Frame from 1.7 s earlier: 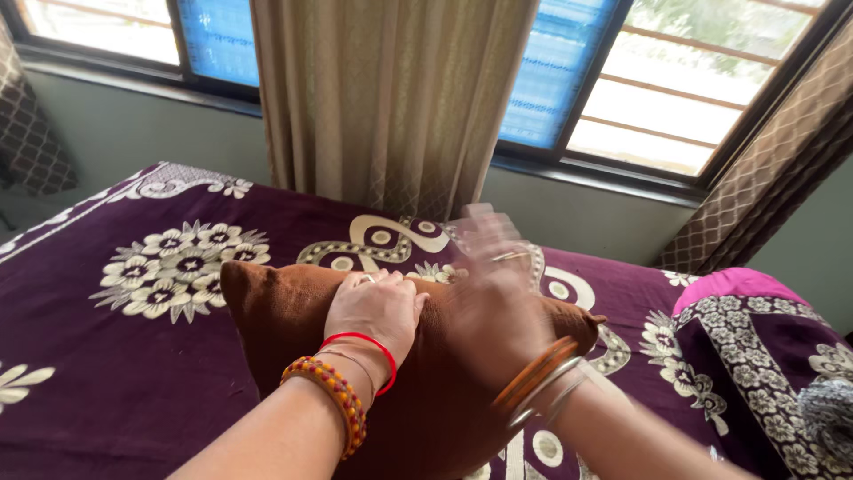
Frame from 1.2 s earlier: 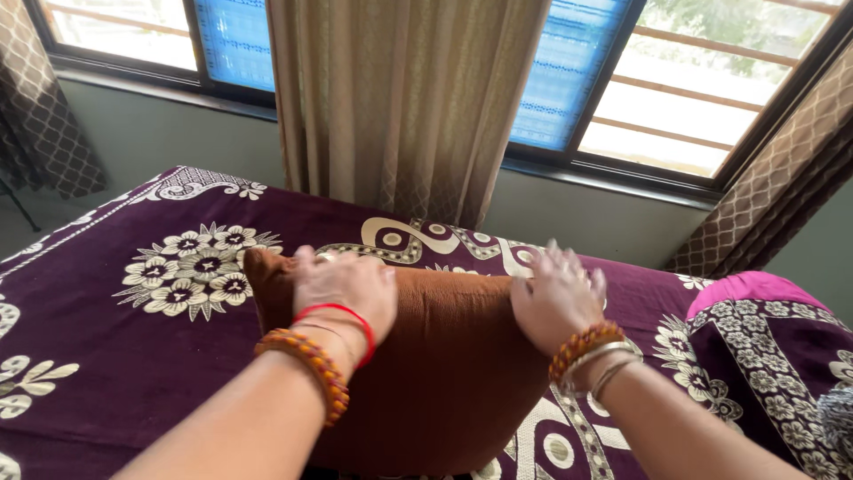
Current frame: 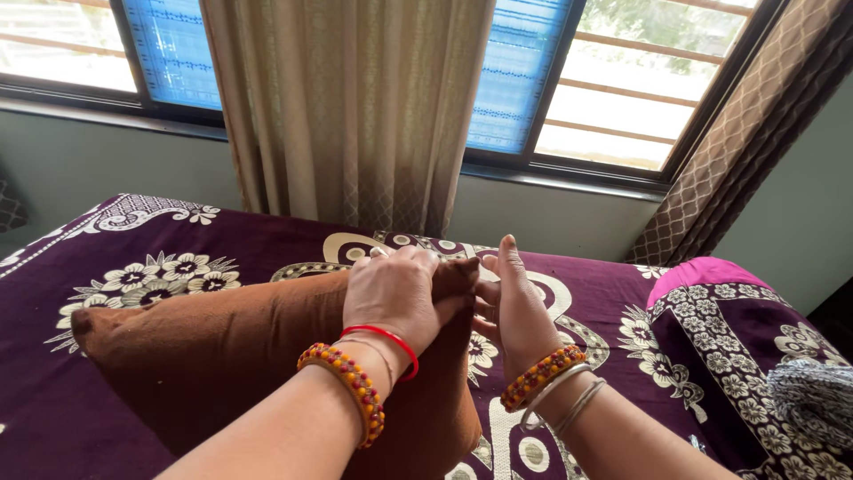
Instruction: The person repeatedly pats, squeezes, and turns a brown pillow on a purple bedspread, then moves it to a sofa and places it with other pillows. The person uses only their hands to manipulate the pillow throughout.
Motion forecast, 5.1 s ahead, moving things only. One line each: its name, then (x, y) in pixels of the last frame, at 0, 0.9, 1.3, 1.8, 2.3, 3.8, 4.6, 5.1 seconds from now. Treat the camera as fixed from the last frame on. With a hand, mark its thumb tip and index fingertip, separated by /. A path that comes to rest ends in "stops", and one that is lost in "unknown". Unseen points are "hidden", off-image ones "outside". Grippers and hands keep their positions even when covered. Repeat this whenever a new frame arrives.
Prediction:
brown pillow: (293, 380) (369, 393) (374, 378) (364, 380) (345, 383) (199, 427) (298, 420) (297, 408)
left hand: (464, 302)/(433, 271) (239, 230)/(219, 216) (360, 298)/(351, 307) (367, 298)/(352, 301) (333, 296)/(322, 307) (294, 193)/(292, 243) (260, 323)/(248, 311) (270, 315)/(267, 319)
right hand: (511, 243)/(478, 261) (378, 326)/(390, 293) (393, 262)/(404, 198) (411, 177)/(438, 116) (416, 186)/(422, 140) (376, 284)/(351, 298) (274, 270)/(288, 211) (317, 355)/(317, 302)

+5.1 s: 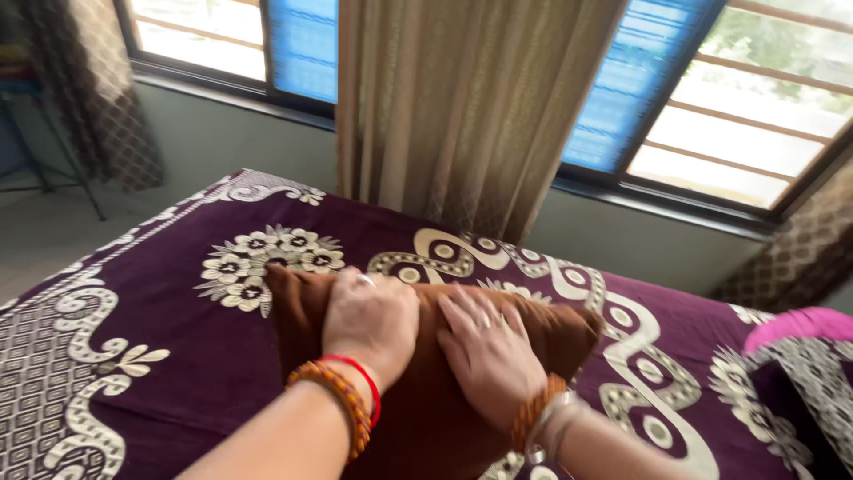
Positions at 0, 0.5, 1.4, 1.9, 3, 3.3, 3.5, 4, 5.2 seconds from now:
brown pillow: (426, 380) (417, 364) (359, 341) (368, 329) (431, 363) (432, 366) (425, 367) (433, 370) (371, 329)
left hand: (410, 294)/(401, 297) (443, 324)/(436, 290) (515, 328)/(465, 251) (502, 232)/(470, 235) (426, 275)/(409, 266) (427, 283)/(414, 276) (428, 276)/(408, 273) (402, 278)/(389, 280) (512, 225)/(486, 213)
right hand: (448, 336)/(450, 288) (467, 304)/(476, 268) (580, 261)/(507, 282) (566, 235)/(529, 233) (496, 202)/(512, 150) (455, 305)/(452, 282) (452, 269)/(462, 221) (490, 307)/(483, 288) (564, 243)/(510, 257)

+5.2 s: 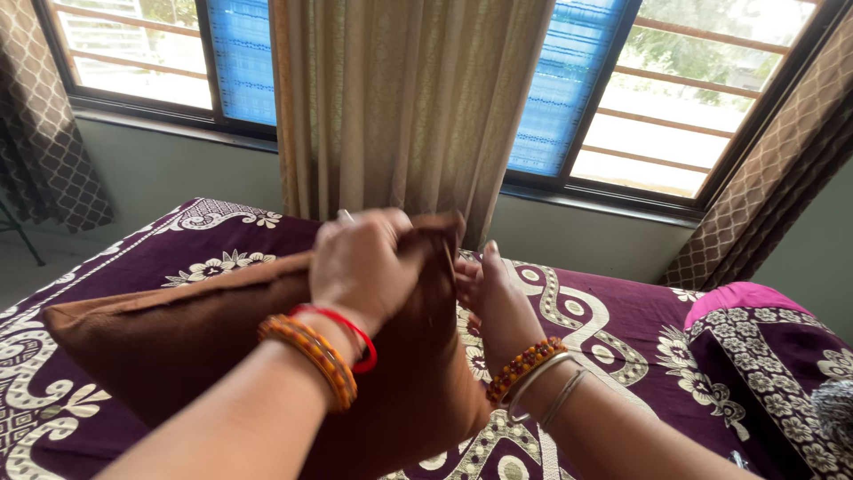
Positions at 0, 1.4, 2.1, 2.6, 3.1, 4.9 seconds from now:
brown pillow: (300, 353) (383, 371) (355, 398) (348, 443) outside outside
left hand: (435, 236)/(411, 226) (349, 304)/(340, 280) (310, 383)/(283, 323) (229, 459)/(201, 382) outside/(219, 404) (251, 424)/(235, 412)
right hand: (491, 249)/(445, 266) (388, 309)/(388, 286) (322, 389)/(314, 328) (429, 376)/(450, 335) (383, 315)/(419, 308) (276, 456)/(279, 401)

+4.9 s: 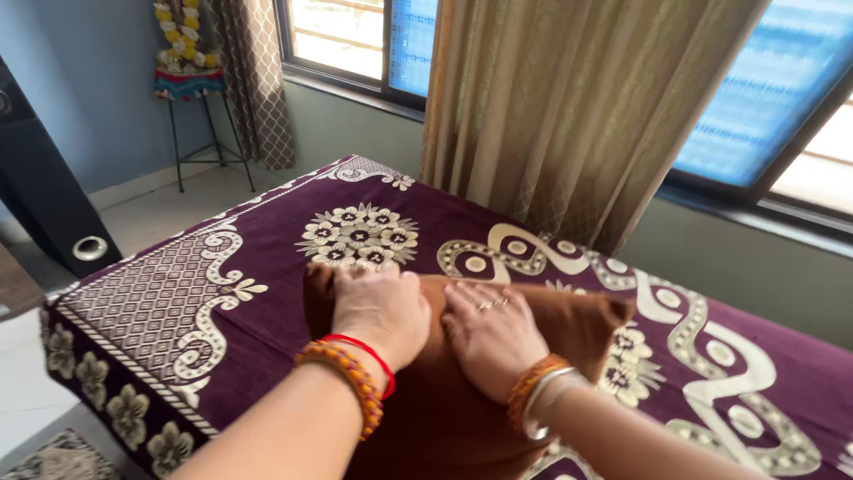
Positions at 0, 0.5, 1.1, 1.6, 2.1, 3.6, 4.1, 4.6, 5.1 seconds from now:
brown pillow: (453, 373) (443, 375) (439, 363) (483, 346) (664, 438) (639, 407) (582, 360) (586, 334) (641, 406)
left hand: (419, 286)/(405, 279) (438, 298)/(418, 287) (616, 361)/(556, 258) (677, 256)/(650, 252) (573, 295)/(565, 290) (623, 319)/(609, 301) (770, 377)/(702, 272) (723, 185)/(677, 214) (546, 246)/(531, 244)
right hand: (436, 307)/(442, 274) (520, 269)/(518, 224) (672, 297)/(613, 312) (761, 291)/(683, 299) (681, 361)/(684, 327) (731, 364)/(742, 347) (840, 298)/(753, 304) (772, 264)/(711, 273) (665, 330)/(670, 310)

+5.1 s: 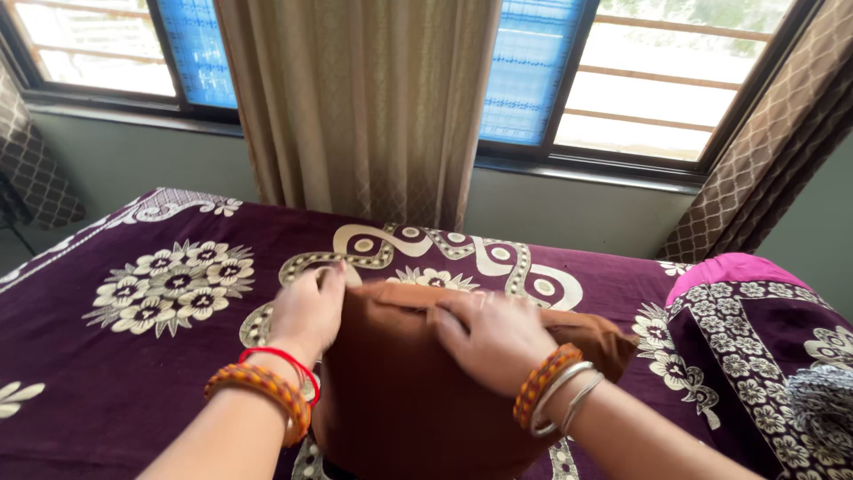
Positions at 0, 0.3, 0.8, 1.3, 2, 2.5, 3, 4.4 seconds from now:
brown pillow: (446, 380) (439, 373) (444, 359) (430, 362) (393, 359) (383, 329) (475, 373) (475, 369)
left hand: (331, 249)/(321, 249) (404, 273)/(395, 272) (412, 283)/(408, 279) (419, 289)/(417, 282) (557, 347)/(507, 257) (522, 221)/(503, 225) (353, 241)/(354, 245) (498, 320)/(486, 285)
right hand: (435, 309)/(444, 283) (455, 238)/(460, 218) (451, 300)/(446, 268) (448, 300)/(445, 257) (583, 269)/(535, 279) (584, 225)/(530, 241) (494, 294)/(494, 279) (505, 332)/(504, 294)

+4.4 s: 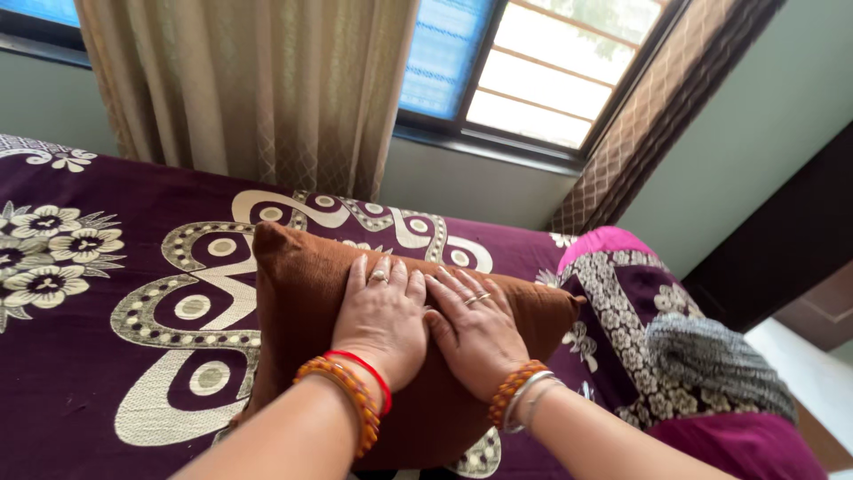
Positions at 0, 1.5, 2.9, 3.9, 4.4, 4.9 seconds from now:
brown pillow: (400, 353) (355, 293) (350, 362) (282, 310) (350, 280) (379, 367)
left hand: (423, 302)/(410, 265) (159, 92)/(183, 135) (374, 280)/(360, 282) (388, 171)/(356, 176) (174, 98)/(204, 143) (325, 249)/(311, 224)
right hand: (430, 313)/(429, 274) (412, 191)/(413, 181) (424, 187)/(445, 126) (433, 177)/(393, 197) (397, 205)/(397, 195) (399, 235)/(407, 195)

